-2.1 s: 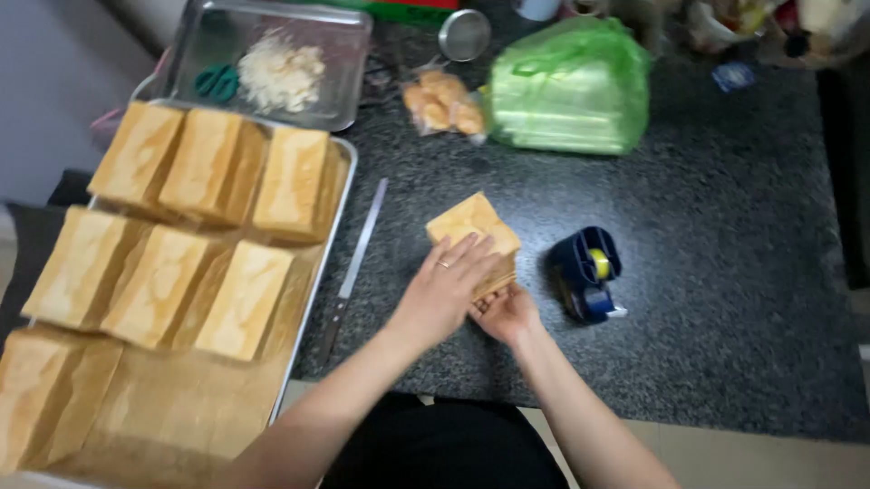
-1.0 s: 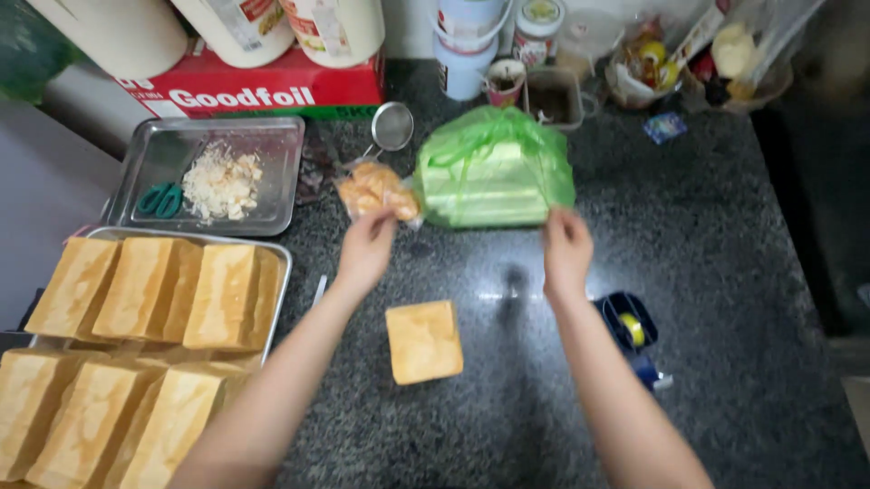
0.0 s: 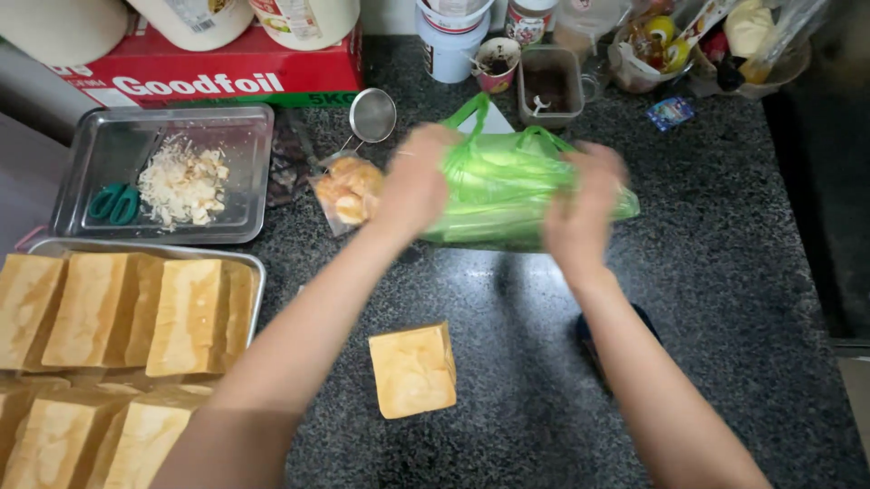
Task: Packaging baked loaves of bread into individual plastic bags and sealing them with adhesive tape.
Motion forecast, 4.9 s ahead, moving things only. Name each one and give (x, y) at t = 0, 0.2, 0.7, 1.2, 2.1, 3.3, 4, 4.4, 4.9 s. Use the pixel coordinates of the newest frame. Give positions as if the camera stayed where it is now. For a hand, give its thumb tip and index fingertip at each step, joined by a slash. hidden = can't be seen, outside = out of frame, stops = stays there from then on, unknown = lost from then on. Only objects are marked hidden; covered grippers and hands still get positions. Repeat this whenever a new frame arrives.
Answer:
green plastic carrier bag: (506, 187) (505, 189) (474, 195) (463, 192) (455, 204) (465, 195) stops
clear plastic bag: hidden hidden hidden hidden hidden hidden hidden (446, 217) (460, 168)
left hand: (419, 174)/(457, 138) (474, 192)/(490, 181) (440, 255)/(415, 257) (401, 193)/(409, 169) (384, 265)/(381, 230) (339, 356)/(340, 319) (308, 373)/(310, 338) (316, 369)/(316, 336) (314, 377)/(313, 344)
right hand: (555, 187)/(564, 152) (491, 196)/(495, 164) (516, 180)/(549, 158) (454, 199)/(450, 181) (462, 205)/(460, 201) (466, 196)/(458, 193) (453, 217)/(454, 210) (461, 208)/(460, 207) (485, 158)/(488, 155)

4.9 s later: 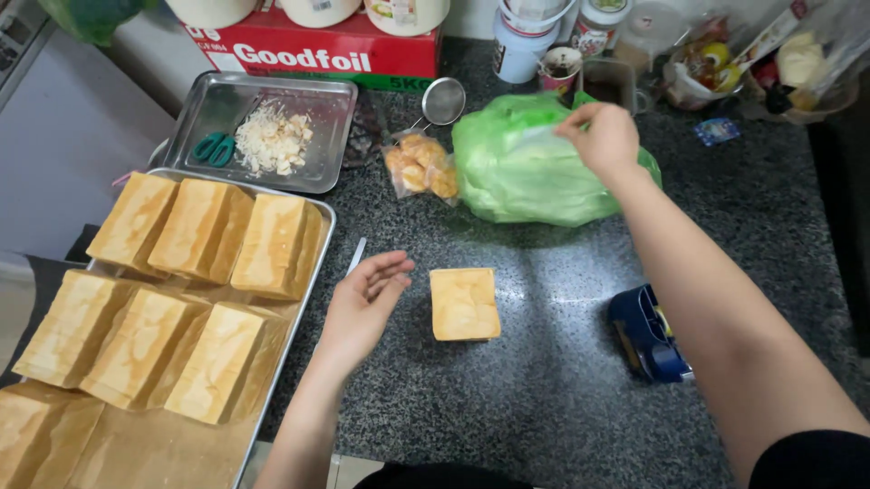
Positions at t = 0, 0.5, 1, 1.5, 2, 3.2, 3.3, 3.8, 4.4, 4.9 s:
clear plastic bag: (538, 140) (606, 172) (655, 239) (862, 188) (807, 245) (419, 330) (418, 332) (423, 403) (476, 382) (484, 368)
clear plastic bag: hidden (599, 173) (636, 238) (596, 133) (544, 148) (535, 165) stops
left hand: (403, 280)/(403, 255) (481, 238)/(472, 198) (637, 236)/(625, 237) (507, 140)/(503, 139) (502, 143)/(484, 104) (405, 272)/(395, 243) (397, 280)/(374, 243) (358, 382)/(362, 365) (395, 267)/(403, 286) (438, 295)/(445, 304)
right hand: (563, 132)/(565, 131) (689, 112)/(673, 112) (726, 221)/(709, 231) outside (797, 220)/(795, 241) (476, 375)/(457, 287) (465, 355)/(456, 294) (498, 350)/(510, 371) (544, 294)/(532, 300) (533, 292)/(528, 296)

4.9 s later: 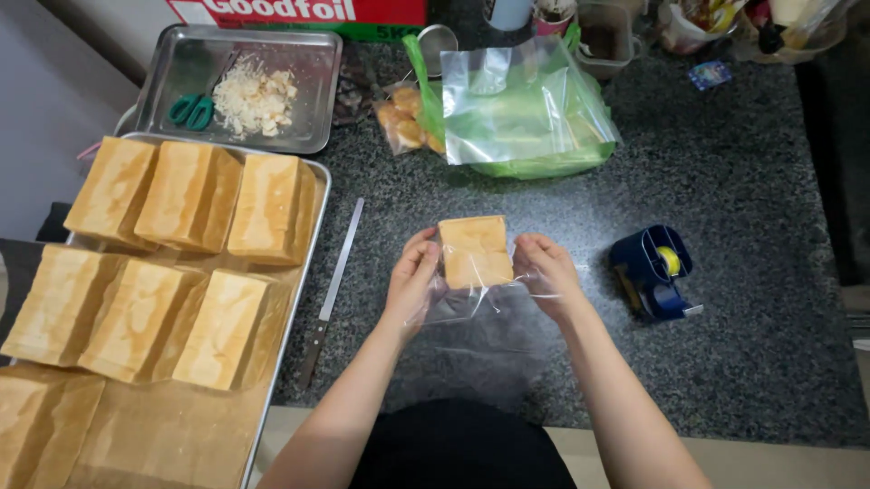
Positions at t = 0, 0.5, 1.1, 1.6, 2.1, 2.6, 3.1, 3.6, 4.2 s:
clear plastic bag: (481, 312) (479, 304) (475, 289) (473, 291) (481, 259) (467, 238) (459, 235) (447, 240) (461, 238)
left hand: (433, 243)/(440, 252) (428, 216)/(436, 223) (435, 279)/(444, 286) (434, 288)/(426, 281) (447, 217)/(459, 220) (419, 240)/(440, 220) (421, 243)/(452, 247) (483, 343)/(445, 294) (449, 268)/(425, 259)
right hand: (526, 237)/(521, 242) (509, 211)/(505, 217) (512, 263)/(505, 256) (514, 270)/(513, 261) (495, 253)/(500, 257) (524, 242)/(497, 229) (503, 223)/(474, 242) (502, 316)/(502, 276) (490, 226)/(493, 222)

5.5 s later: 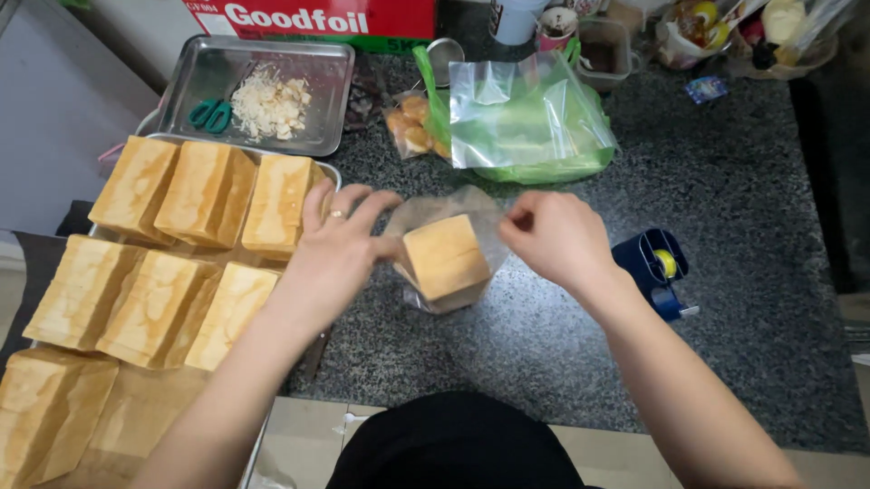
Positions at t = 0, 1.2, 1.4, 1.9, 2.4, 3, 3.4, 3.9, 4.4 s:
golden bread loaf: (446, 259) (452, 255) (449, 255) (453, 259) (449, 260) (454, 264) (456, 258) (460, 254) (463, 254)
clear plastic bag: (447, 244) (446, 238) (445, 238) (452, 250) (449, 258) (455, 263) (458, 256) stops
left hand: (389, 251)/(398, 257) (456, 282)/(428, 240) (451, 310)/(445, 265) (443, 308)/(460, 272) (447, 303)/(461, 283) (449, 307)/(462, 272) (448, 298)/(466, 267) (453, 293)/(470, 262) (456, 294)/(473, 262)
right hand: (502, 230)/(515, 231) (446, 294)/(439, 261) (456, 283)/(441, 259) (439, 240)/(422, 190) (456, 275)/(438, 261) (507, 310)/(506, 277) (706, 273)/(693, 282) (689, 280)/(684, 291) (687, 316)/(685, 321)

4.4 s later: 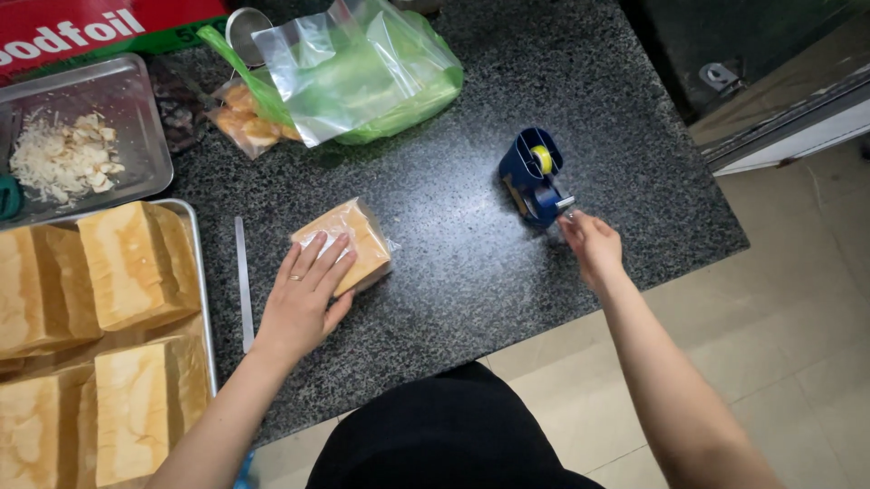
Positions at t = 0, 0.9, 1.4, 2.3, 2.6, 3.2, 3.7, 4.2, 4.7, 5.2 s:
golden bread loaf: (343, 247) (338, 261) (337, 262) (339, 261) (345, 248) (337, 293) (338, 289) (338, 289) (331, 288) (329, 286)
clear plastic bag: (344, 246) (337, 258) (338, 259) (340, 258) (346, 246) (338, 290) (340, 287) (344, 281) (331, 286) (328, 285)
left hand: (354, 289)/(356, 251) (349, 300)/(335, 262) (350, 299)/(326, 270) (367, 292)/(347, 246) (377, 279)/(325, 181) (361, 337)/(337, 301) (305, 321)/(301, 312) (275, 317)/(273, 302) (301, 294)/(285, 280) (362, 320)/(322, 285)
right hand: (576, 211)/(576, 216) (416, 254)/(410, 249) (362, 284)/(390, 257) (405, 280)/(427, 274) (413, 287)/(379, 321) (367, 263)/(369, 241) (383, 263)/(384, 254) (403, 236)/(405, 233) (359, 260)/(352, 256) (358, 311)/(350, 265)

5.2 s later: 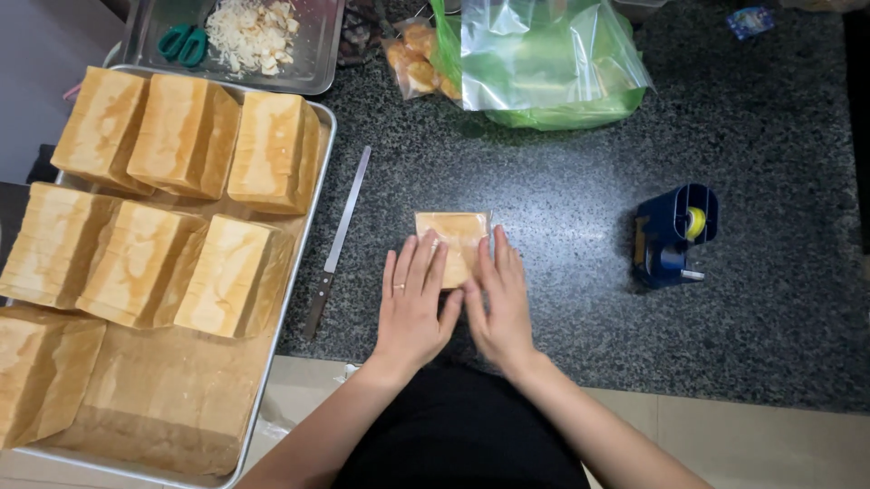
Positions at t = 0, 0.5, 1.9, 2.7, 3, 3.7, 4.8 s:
golden bread loaf: (450, 247) (436, 234) (432, 233) (440, 235) (439, 234) (440, 237) (420, 237)
clear plastic bag: (450, 246) (438, 236) (432, 233) (441, 235) (442, 235) (443, 237) (422, 238)
left hand: (464, 292)/(445, 244) (393, 260)/(434, 232) (446, 266)/(433, 243) (453, 281)/(450, 248) (452, 281)/(450, 246) (452, 284)/(452, 247) (441, 287)/(438, 248)
right hand: (464, 282)/(480, 237) (479, 258)/(459, 242) (432, 234)/(446, 220) (721, 255)/(706, 260) (702, 256)/(694, 270) (692, 288)/(683, 290) (442, 228)/(400, 203)

